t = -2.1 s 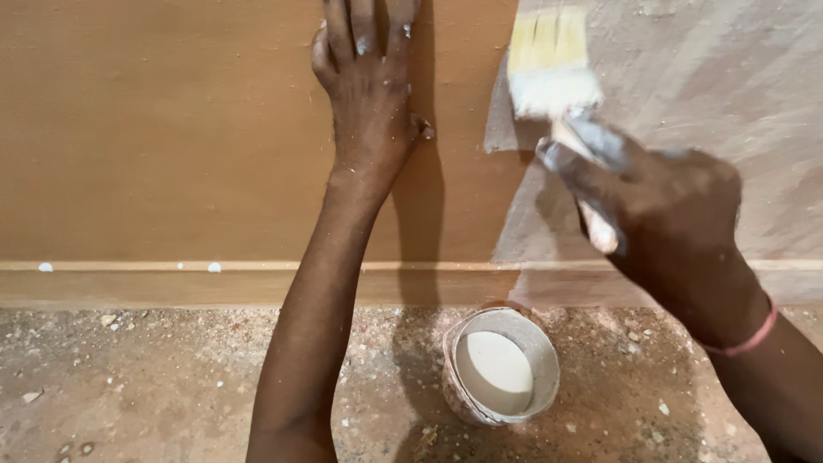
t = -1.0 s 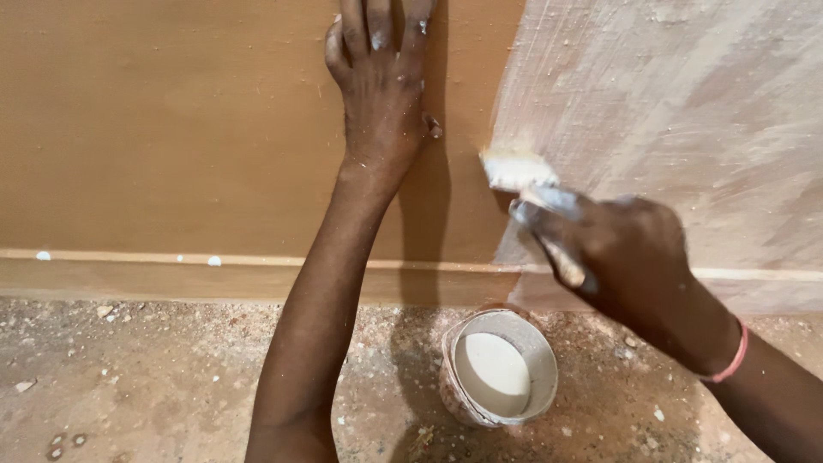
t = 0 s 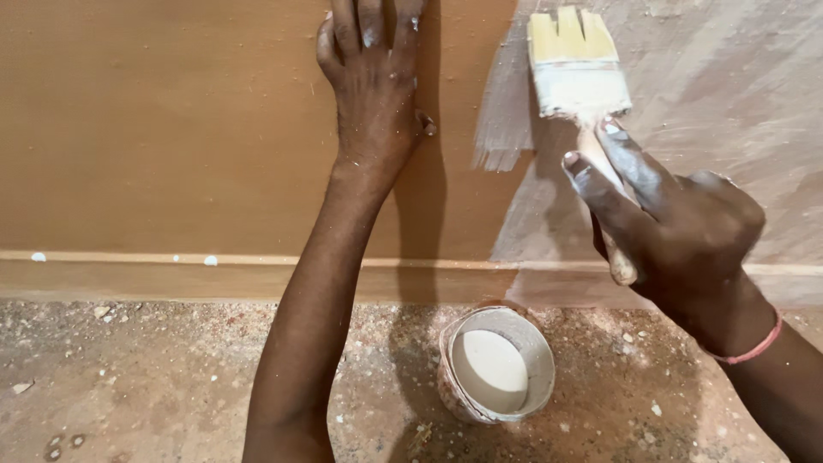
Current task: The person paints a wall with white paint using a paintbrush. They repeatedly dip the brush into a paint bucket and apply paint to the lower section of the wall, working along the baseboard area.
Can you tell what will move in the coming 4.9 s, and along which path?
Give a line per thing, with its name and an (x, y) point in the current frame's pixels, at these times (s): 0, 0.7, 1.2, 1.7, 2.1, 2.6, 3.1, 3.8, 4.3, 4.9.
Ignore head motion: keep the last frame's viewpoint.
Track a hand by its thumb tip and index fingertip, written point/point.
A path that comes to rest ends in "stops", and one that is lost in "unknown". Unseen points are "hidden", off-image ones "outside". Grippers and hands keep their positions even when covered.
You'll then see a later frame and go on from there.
paintbrush with yellow bristles: (588, 132) (569, 170) (541, 199) (496, 254) (533, 186) (513, 213) (540, 176) (580, 179) (523, 266) (519, 268)
left hand: (425, 124)/outside (420, 130)/(441, 0) (428, 140)/outside (422, 135)/(447, 3) (419, 126)/outside (414, 120)/outside (424, 134)/(441, 10) (431, 140)/(433, 19) (431, 143)/(434, 18) (436, 143)/(429, 23)
right hand: (589, 195)/(574, 165) (572, 230)/(555, 208) (543, 238)/(530, 211) (500, 285)/(486, 256) (534, 238)/(519, 210) (514, 236)/(507, 224) (543, 220)/(523, 198) (595, 244)/(578, 221) (538, 291)/(517, 277) (536, 289)/(512, 276)

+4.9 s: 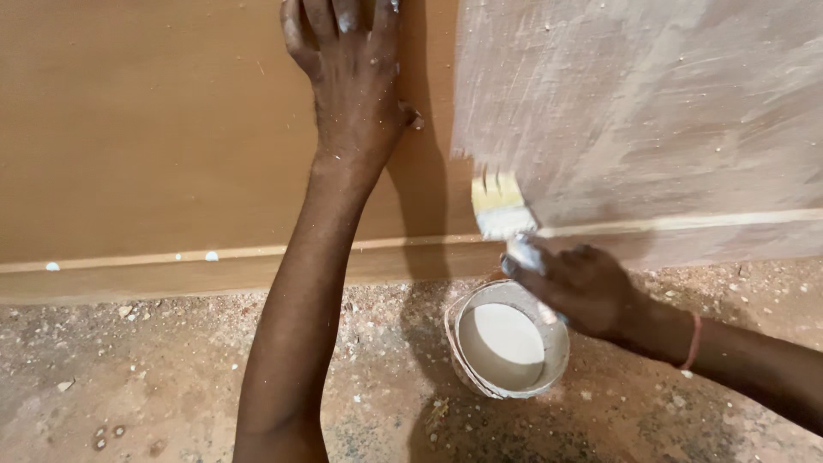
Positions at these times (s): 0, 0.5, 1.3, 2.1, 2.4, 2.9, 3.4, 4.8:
paintbrush with yellow bristles: (517, 246) (545, 178) (535, 169) (531, 258) (550, 245) (475, 276) (477, 251) (473, 181)
left hand: (415, 119)/outside (414, 117)/outside (413, 114)/outside (408, 97)/outside (423, 117)/outside (424, 114)/outside (424, 111)/outside (416, 114)/outside
right hand: (536, 267)/(510, 254) (553, 237)/(538, 219) (528, 236)/(527, 216) (512, 268)/(525, 251) (548, 244)/(536, 238) (476, 286)/(471, 267) (483, 272)/(482, 254) (480, 222)/(475, 216)

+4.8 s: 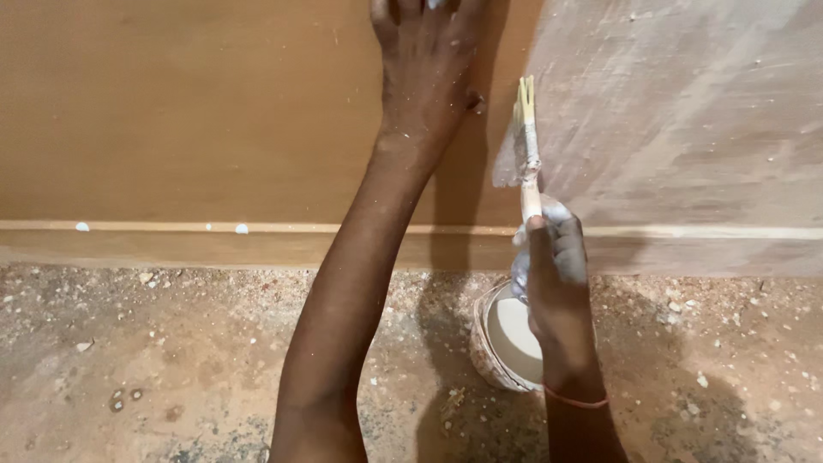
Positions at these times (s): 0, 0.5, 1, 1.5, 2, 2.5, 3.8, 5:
paintbrush with yellow bristles: (530, 174) (515, 200) (496, 260) (553, 161) (656, 70) (573, 97) (546, 164) (527, 210)
right hand: (535, 215)/(526, 209) (522, 216)/(499, 240) (502, 267)/(491, 280) (567, 163)/(538, 183) (718, 52)/(626, 97) (599, 106)/(555, 116) (562, 196)/(536, 202) (548, 214)/(511, 217)

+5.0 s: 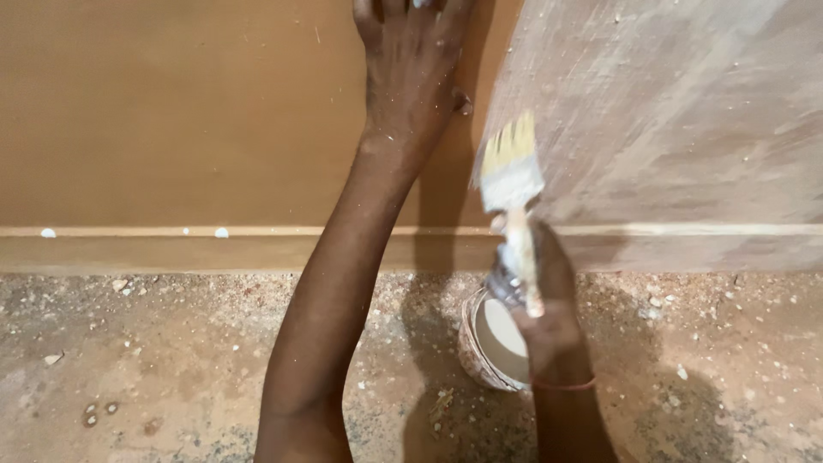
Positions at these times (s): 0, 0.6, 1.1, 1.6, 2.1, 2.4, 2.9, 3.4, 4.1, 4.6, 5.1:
paintbrush with yellow bristles: (516, 215) (566, 178) (516, 263) (551, 218) (534, 242) (528, 242) (508, 241) (491, 259) (503, 253) (522, 220) (496, 262)
left hand: (462, 108)/outside (460, 107)/outside (462, 98)/outside (459, 108)/outside (460, 106)/outside (461, 106)/outside (461, 102)/outside (455, 102)/outside (445, 145)/(451, 3) stops
right hand: (536, 218)/(500, 221) (580, 196)/(534, 196) (528, 260)/(500, 261) (573, 221)/(536, 218) (552, 237)/(520, 235) (549, 248)/(513, 236) (527, 236)/(496, 234) (501, 259)/(479, 262) (518, 249)/(488, 250) (546, 226)/(508, 221) (511, 252)/(484, 256)

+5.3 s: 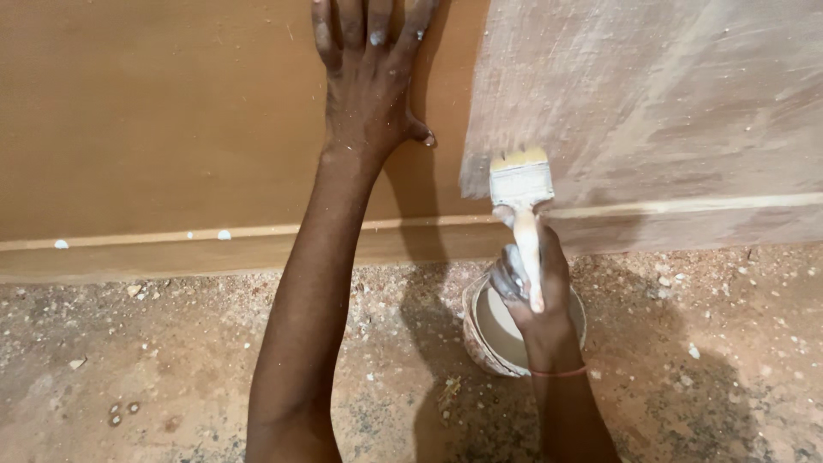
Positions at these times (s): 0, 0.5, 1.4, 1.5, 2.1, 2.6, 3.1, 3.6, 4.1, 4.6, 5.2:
paintbrush with yellow bristles: (525, 223) (488, 258) (523, 232) (531, 231) (525, 248) (509, 236) (483, 267) (500, 246) (504, 238) (518, 251) (519, 249)
right hand: (544, 224)/(506, 222) (502, 254)/(477, 258) (539, 227)/(511, 225) (542, 239)/(510, 235) (536, 251)/(503, 248) (526, 243)/(496, 243) (491, 258)/(471, 263) (515, 250)/(484, 252) (523, 236)/(493, 236) (533, 242)/(513, 247) (532, 243)/(501, 241)

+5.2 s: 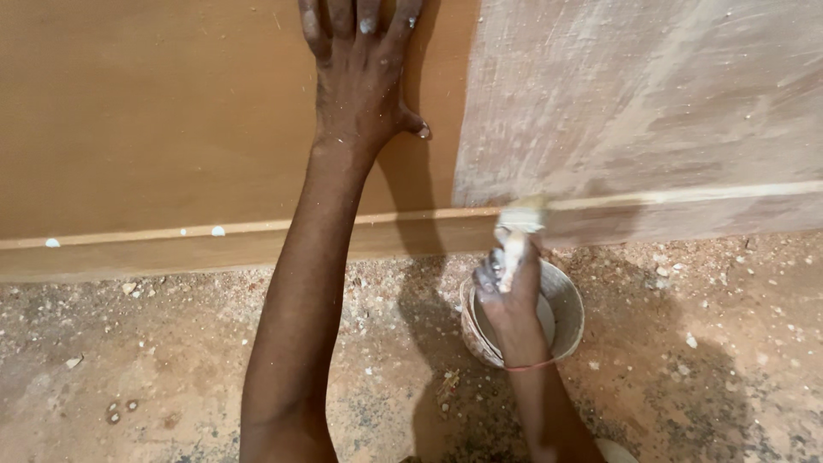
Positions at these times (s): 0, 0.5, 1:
paintbrush with yellow bristles: (516, 240) (480, 253) (524, 239)
right hand: (529, 234)/(497, 232) (494, 249)/(474, 255) (532, 231)/(515, 228)

